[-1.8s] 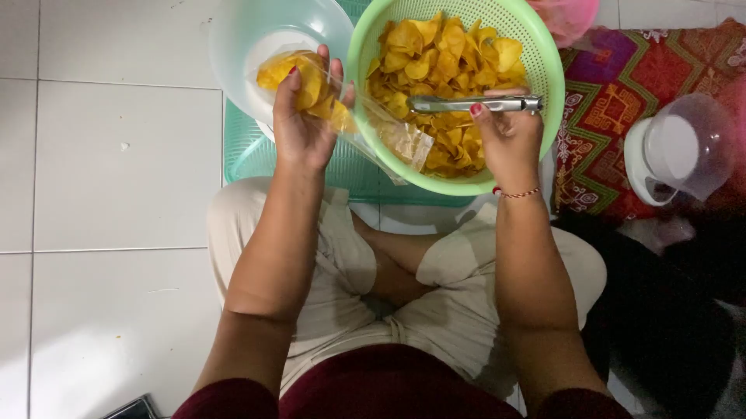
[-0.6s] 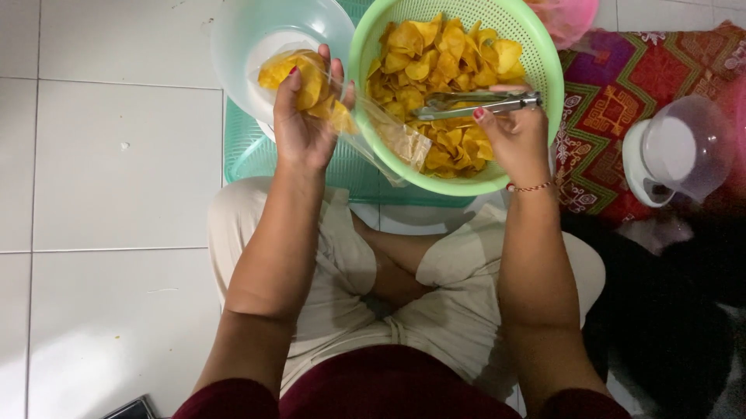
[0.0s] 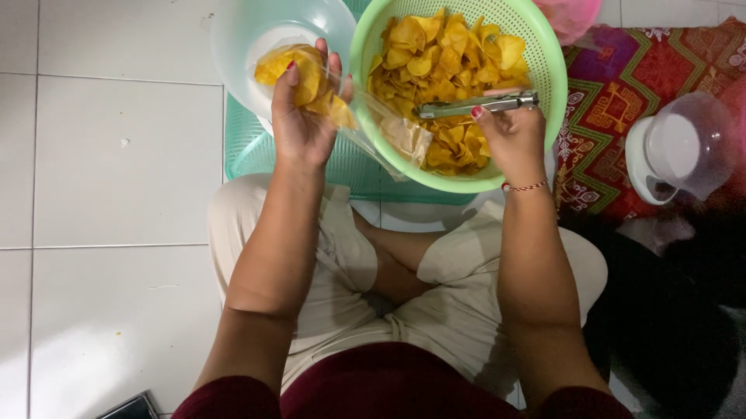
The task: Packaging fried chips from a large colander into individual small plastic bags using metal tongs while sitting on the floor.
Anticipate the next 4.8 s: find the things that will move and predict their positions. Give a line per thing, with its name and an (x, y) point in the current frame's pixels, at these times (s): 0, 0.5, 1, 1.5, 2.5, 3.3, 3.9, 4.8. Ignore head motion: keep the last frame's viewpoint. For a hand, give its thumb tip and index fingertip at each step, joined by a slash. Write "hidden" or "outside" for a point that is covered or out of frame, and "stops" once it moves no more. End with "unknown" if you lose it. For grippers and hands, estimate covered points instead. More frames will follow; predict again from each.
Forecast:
metal tongs: (478, 105) (581, 98) (506, 123) (481, 129) (458, 115) (477, 112) (464, 114) (519, 104)
left hand: (292, 70)/(313, 46) (285, 72)/(295, 46) (303, 75)/(314, 49) (309, 78)/(318, 59) (282, 72)/(293, 49) stops
right hand: (478, 115)/(484, 99) (597, 107)/(603, 91) (502, 135)/(525, 109) (470, 145)/(502, 117) (447, 127)/(459, 108) (474, 120)/(496, 105) (464, 125)/(474, 108) (522, 113)/(532, 95)

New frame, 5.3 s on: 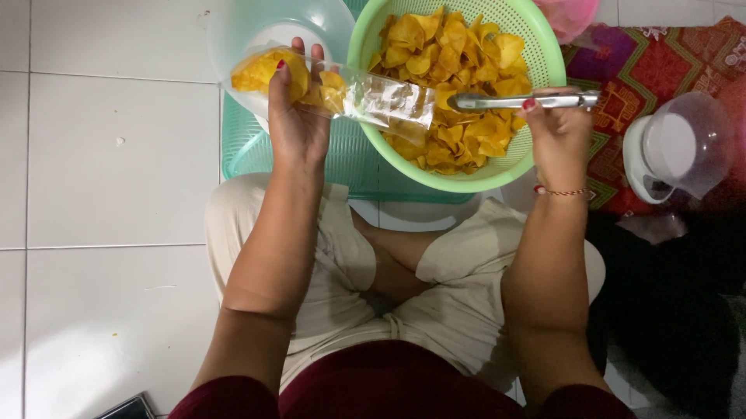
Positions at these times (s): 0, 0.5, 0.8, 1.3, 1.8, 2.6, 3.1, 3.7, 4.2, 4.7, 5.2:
metal tongs: (522, 101) (542, 116) (490, 125) (609, 110) (602, 91) (506, 108) (474, 108) (485, 95) (492, 69) (523, 119) (337, 226)
small clear bag of chips: (329, 88) (336, 88) (354, 96) (335, 99) (316, 89) (315, 125) (320, 122) (298, 105) (298, 105) (298, 105) (309, 109)
left hand: (284, 70)/(295, 46) (297, 72)/(305, 44) (326, 81)/(339, 53) (273, 61)/(324, 47) (266, 65)/(316, 69) (288, 140)/(328, 136) (342, 167)/(350, 161) (336, 170)/(347, 157) (338, 169)/(348, 157) (336, 172)/(354, 160) (331, 169)/(357, 159)
right hand: (527, 107)/(534, 94) (556, 126)/(565, 105) (489, 147)/(511, 109) (645, 142)/(653, 94) (650, 116)/(632, 85) (505, 122)/(529, 90) (461, 125)/(494, 81) (475, 116)/(490, 64) (482, 81)/(481, 62) (526, 136)/(533, 107) (329, 228)/(326, 208)

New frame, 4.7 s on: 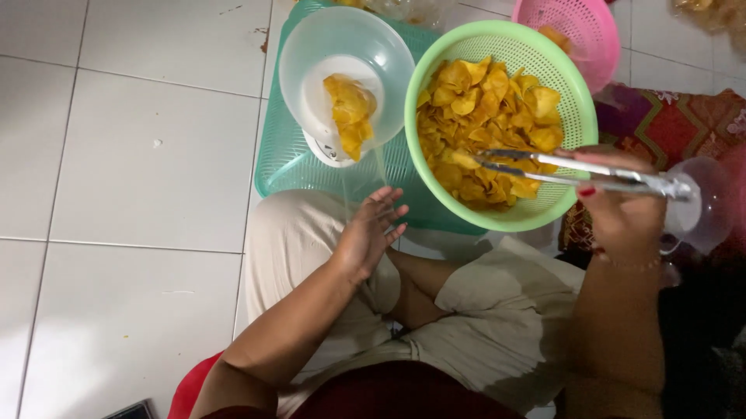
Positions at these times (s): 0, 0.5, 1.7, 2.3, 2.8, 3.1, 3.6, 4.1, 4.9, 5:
metal tongs: (577, 173) (404, 258) (491, 144) (511, 143) (541, 137) (526, 130) (533, 132) (493, 247) (412, 230) (408, 230)
left hand: (378, 200)/(393, 188) (370, 195)/(393, 187) (381, 199)/(389, 190) (380, 196)/(391, 189) (381, 198)/(390, 189) (383, 199)/(391, 189) (382, 199)/(391, 188) (375, 200)/(393, 188) (359, 191)/(382, 179) (351, 184)/(372, 164)
right hand: (577, 188)/(588, 164) (395, 259)/(395, 239) (478, 150)/(490, 131) (500, 146)/(507, 131) (529, 141)/(541, 125) (516, 137)/(521, 116) (524, 136)/(526, 123) (472, 262)/(484, 235) (405, 246)/(409, 219) (405, 249)/(402, 222)

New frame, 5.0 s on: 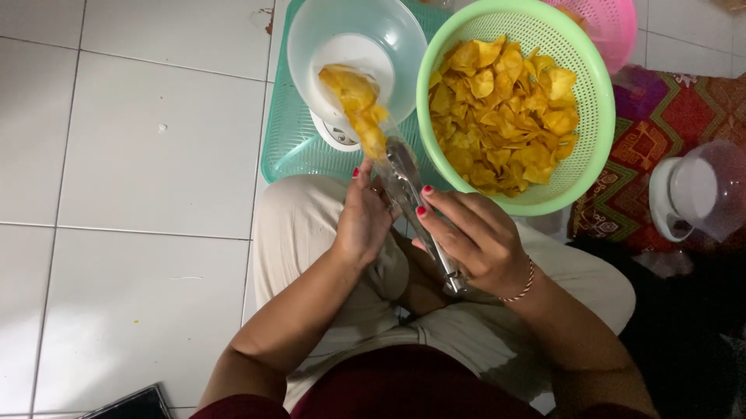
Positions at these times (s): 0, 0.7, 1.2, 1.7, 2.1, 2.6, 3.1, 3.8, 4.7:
metal tongs: (421, 218) (545, 291) (400, 192) (393, 169) (414, 214) (392, 182) (388, 175) (395, 234) (505, 217)
small clear bag of chips: (365, 123) (372, 136) (374, 102) stops
left hand: (359, 169)/(380, 149) (359, 149)/(386, 143) (299, 108)/(283, 80) (320, 108)/(302, 69) (322, 98)/(312, 85) (319, 101)/(317, 92) (320, 101)/(316, 97) (314, 97)/(310, 91) (316, 93)/(313, 83)
right hand: (417, 237)/(414, 210) (518, 312)/(560, 280) (386, 200)/(372, 151) (380, 178)/(363, 144) (404, 222)/(399, 214) (392, 187)/(370, 141) (384, 180)/(362, 133) (380, 241)/(383, 217) (485, 230)/(488, 231)

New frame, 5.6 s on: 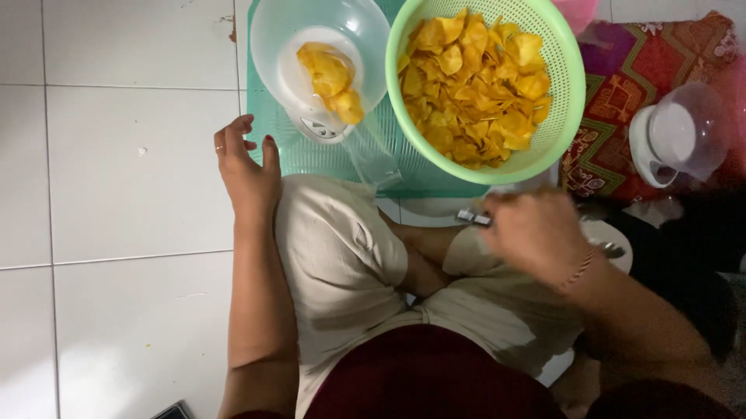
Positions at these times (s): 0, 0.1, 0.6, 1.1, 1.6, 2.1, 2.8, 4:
metal tongs: (536, 233) (560, 182) (406, 148) (526, 46) outside (558, 128) (527, 147) hidden
small clear bag of chips: (343, 105) (343, 105) (332, 94) outside (548, 14) stops
left hand: (266, 139)/(251, 117) (283, 147)/(268, 123) (320, 156)/(314, 124) (304, 151)/(293, 124) (287, 143)/(279, 116) (282, 146)/(280, 120) (306, 150)/(320, 140) (578, 201)/(598, 190)
right hand: (492, 227)/(496, 214) (514, 173)/(531, 157) (360, 147)/(348, 136) outside outside (538, 114)/(540, 116) (509, 163)/(526, 152) (506, 191)/(506, 176)

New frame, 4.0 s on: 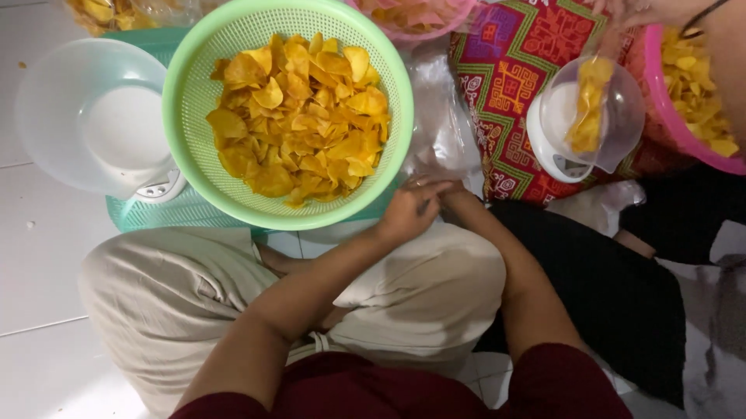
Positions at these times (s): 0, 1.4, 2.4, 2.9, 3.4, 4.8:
metal tongs: hidden (388, 188) (313, 220) (303, 230) (318, 204) (281, 232)
empty clear plastic bag: (441, 163) (249, 158) (217, 216) (166, 215) (184, 165) (211, 179)
left hand: (437, 198)/(455, 182) (78, 217)/(114, 196) (177, 224)/(192, 213) (101, 203)/(108, 161) (258, 234)/(258, 221) (250, 206)/(260, 193)
right hand: (430, 181)/(430, 164) (361, 154)/(370, 146) (268, 255)/(262, 179) (282, 227)/(274, 223) (294, 204)/(285, 191) (256, 206)/(245, 200)

